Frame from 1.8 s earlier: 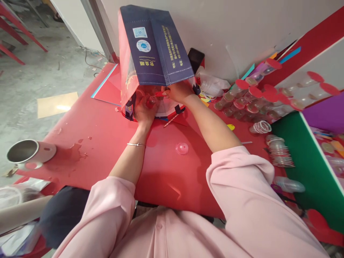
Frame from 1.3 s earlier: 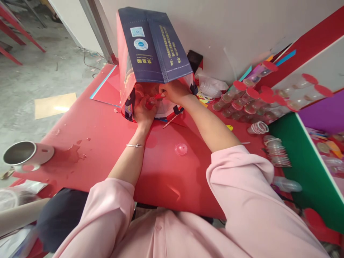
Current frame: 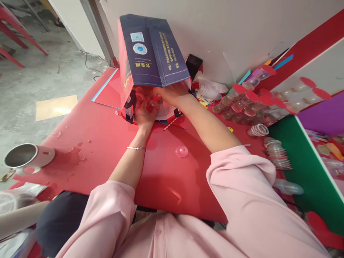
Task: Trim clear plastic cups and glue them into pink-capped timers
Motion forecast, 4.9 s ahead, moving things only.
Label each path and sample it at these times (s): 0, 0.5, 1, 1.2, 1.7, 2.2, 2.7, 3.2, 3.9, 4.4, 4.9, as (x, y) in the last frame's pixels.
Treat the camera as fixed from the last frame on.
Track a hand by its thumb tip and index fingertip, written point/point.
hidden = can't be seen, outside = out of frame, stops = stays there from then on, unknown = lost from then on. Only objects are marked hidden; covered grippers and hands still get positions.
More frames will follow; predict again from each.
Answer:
clear plastic cup with sand: (151, 105) (151, 104) (163, 109) (178, 143) (197, 171) (200, 172) (199, 172) stops
pink-capped empty plastic cup: (182, 152) (182, 152) (182, 152) (182, 152) (182, 152) (182, 152) (182, 152) (183, 151) (193, 159) (195, 160) (195, 160)
yellow hot glue gun: hidden hidden (230, 153) (230, 153) (230, 153) (230, 153) (227, 150) (230, 147) (231, 153) (235, 157) (236, 158)
left hand: (157, 105)/(149, 100) (158, 106)/(151, 102) (173, 115)/(170, 110) (188, 147)/(190, 141) (206, 181)/(205, 167) (206, 183)/(207, 167) (202, 176)/(202, 165) (186, 156)/(185, 147) (201, 167)/(196, 151) (194, 160)/(194, 150) (193, 158)/(195, 151)

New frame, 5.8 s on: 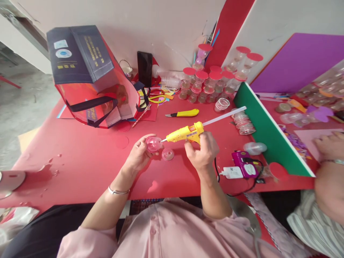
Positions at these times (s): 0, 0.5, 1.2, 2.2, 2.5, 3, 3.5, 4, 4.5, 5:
pink-capped empty plastic cup: (154, 144) (154, 144) (155, 145) (155, 145) (154, 142) (156, 144) (157, 147) (177, 144) (176, 145) (175, 146)
yellow hot glue gun: (188, 133) (187, 134) (187, 134) (187, 134) (188, 128) (195, 137) stops
left hand: (144, 142)/(154, 136) (144, 141)/(154, 136) (146, 143)/(155, 137) (145, 142)/(156, 137) (144, 142)/(153, 135) (151, 144)/(153, 135) (165, 158)/(159, 138) (173, 162)/(168, 150) (173, 159)/(171, 151) (173, 158)/(171, 151)
right hand: (191, 139)/(194, 134) (191, 140)/(194, 135) (191, 140)/(194, 134) (191, 139)/(193, 136) (186, 136)/(195, 130) (191, 142)/(200, 135) (160, 154)/(154, 144) (180, 150)/(179, 139) (184, 148)/(178, 138) (183, 148)/(177, 139)

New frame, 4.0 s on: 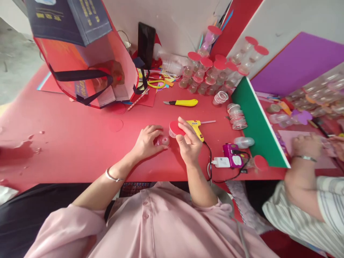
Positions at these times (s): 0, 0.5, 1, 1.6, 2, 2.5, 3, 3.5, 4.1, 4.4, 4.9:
pink-capped empty plastic cup: (176, 129) (175, 131) (173, 132) (172, 132) (171, 132) (170, 132) (168, 134) (166, 132) (166, 129) stops
left hand: (169, 148)/(165, 137) (170, 144)/(168, 137) (169, 144)/(168, 137) (170, 144)/(168, 136) (169, 145)/(168, 136) (169, 144)/(167, 135) (168, 142)/(167, 134) (167, 141)/(164, 134) (165, 139)/(168, 141) (162, 133)/(166, 139) (162, 133)/(167, 139)
right hand: (178, 135)/(179, 125) (182, 135)/(177, 125) (181, 134)/(175, 126) (178, 135)/(173, 127) (177, 137)/(171, 129) (175, 138)/(170, 131) (171, 139)/(171, 126) (169, 139)/(172, 123) (157, 146)/(174, 121) (161, 144)/(176, 123) (159, 144)/(174, 122)

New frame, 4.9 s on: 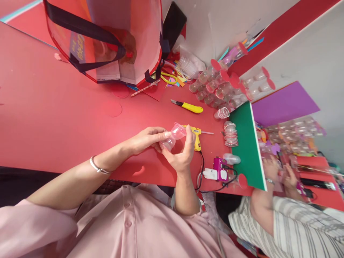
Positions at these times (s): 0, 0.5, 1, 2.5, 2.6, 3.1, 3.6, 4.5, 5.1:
left hand: (172, 134)/(170, 141) (171, 141)/(169, 138) stops

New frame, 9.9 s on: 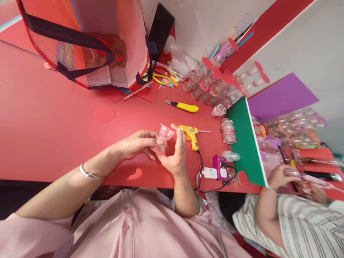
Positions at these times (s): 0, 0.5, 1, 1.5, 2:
clear plastic cup with sand: (160, 145) (160, 146) (165, 134) (161, 131) (160, 134)
pink-capped empty plastic cup: (166, 133) (166, 133) (176, 119) (171, 118) (167, 120)
left hand: (164, 141)/(163, 145) (162, 144)/(164, 146) (150, 105)/(166, 132) (152, 110)/(159, 129) (160, 126)/(159, 134)
right hand: (156, 146)/(178, 129) (156, 146)/(179, 129) (158, 136)/(187, 112) (155, 133)/(184, 110) (155, 135)/(182, 112)

